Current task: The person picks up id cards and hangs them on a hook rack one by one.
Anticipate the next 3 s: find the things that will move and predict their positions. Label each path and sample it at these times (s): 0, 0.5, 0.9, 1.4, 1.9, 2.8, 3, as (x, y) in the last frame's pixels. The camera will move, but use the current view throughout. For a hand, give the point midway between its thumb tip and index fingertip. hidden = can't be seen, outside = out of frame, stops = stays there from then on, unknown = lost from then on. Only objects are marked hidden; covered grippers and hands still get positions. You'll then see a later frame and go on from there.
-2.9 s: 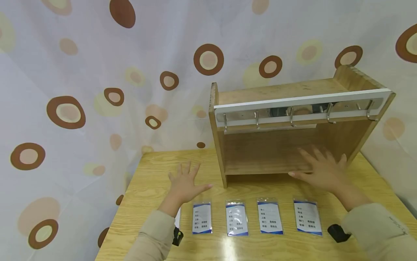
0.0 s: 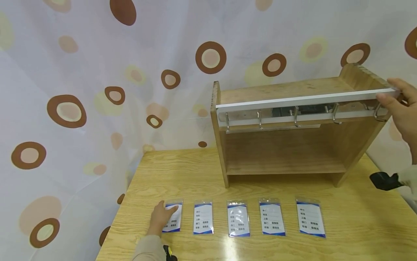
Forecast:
blue and white ID card: (173, 217) (173, 217) (174, 218) (175, 217) (177, 217) (175, 211) (178, 207)
left hand: (176, 200) (177, 206) (177, 209) (178, 208) (177, 208) (173, 196) (177, 189)

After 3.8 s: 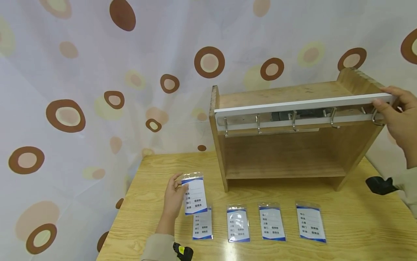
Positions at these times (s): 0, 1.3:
blue and white ID card: (194, 194) (215, 172)
left hand: (190, 176) (211, 152)

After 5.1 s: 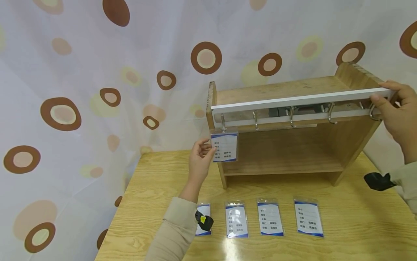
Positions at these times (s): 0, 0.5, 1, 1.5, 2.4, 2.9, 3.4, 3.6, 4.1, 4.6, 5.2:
blue and white ID card: (203, 217) (203, 217) (203, 217) (203, 217) (203, 217) (204, 221) (206, 222) (207, 224) (201, 215) (202, 206) (223, 199)
left hand: (217, 143) (211, 161) (207, 178) (204, 192) (204, 202) (205, 206) (204, 207) (204, 208) (201, 195) (203, 184) (221, 176)

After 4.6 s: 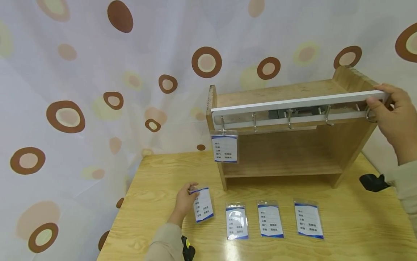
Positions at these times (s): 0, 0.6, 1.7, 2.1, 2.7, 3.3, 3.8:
blue and white ID card: (202, 204) (219, 196) (241, 170) (246, 161) (256, 152) (258, 150) (260, 152)
left hand: (203, 186) (221, 178) (240, 153) (247, 144) (255, 135) (257, 131) (258, 131)

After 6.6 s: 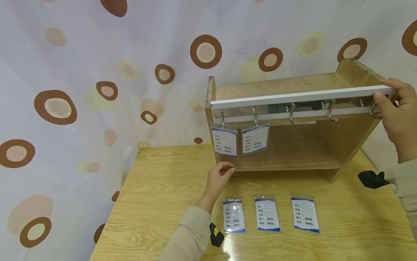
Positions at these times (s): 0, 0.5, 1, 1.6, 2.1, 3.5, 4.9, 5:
blue and white ID card: (234, 215) (234, 215) (234, 215) (234, 215) (234, 216) (233, 213) (248, 197) (251, 196)
left hand: (238, 166) (235, 180) (233, 188) (233, 196) (235, 199) (230, 197) (246, 178) (249, 177)

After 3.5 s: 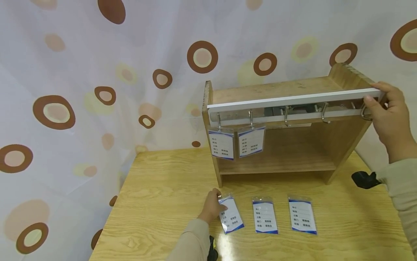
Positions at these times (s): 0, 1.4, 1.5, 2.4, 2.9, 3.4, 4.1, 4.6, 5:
blue and white ID card: (231, 215) (245, 198) (247, 197) (268, 180) (278, 164) (284, 152) (290, 147) stops
left hand: (228, 199) (243, 180) (246, 179) (267, 161) (278, 146) (285, 133) (290, 127) stops

